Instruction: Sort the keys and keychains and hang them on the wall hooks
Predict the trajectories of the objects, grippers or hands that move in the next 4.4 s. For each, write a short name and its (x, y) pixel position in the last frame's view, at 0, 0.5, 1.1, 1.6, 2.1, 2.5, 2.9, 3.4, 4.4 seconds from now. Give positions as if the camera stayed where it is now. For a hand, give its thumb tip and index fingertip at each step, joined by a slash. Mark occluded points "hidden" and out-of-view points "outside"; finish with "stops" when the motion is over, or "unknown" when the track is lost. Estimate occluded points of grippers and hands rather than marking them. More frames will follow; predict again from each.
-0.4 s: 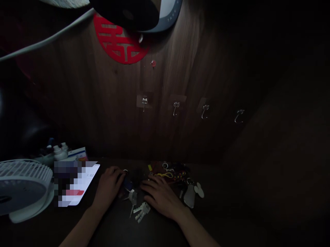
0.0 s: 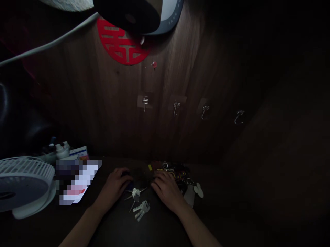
small blue key fob: hidden hidden hidden hidden (146, 184) (194, 145) (204, 125) (200, 128) (199, 126)
left hand: (128, 181)/(134, 181) (133, 189)/(134, 185) (134, 175)/(133, 178) (143, 182)/(139, 185) (144, 185)/(143, 185) (137, 182)/(138, 178) (138, 187)/(142, 184) (138, 187)/(142, 183) (115, 166)/(115, 164)
right hand: (153, 183)/(151, 185) (158, 179)/(156, 182) (156, 180)/(154, 184) (149, 185)/(145, 181) (156, 178)/(155, 182) (197, 140)/(195, 143) (208, 117)/(207, 122) (204, 129)/(204, 133) (159, 181)/(155, 182)

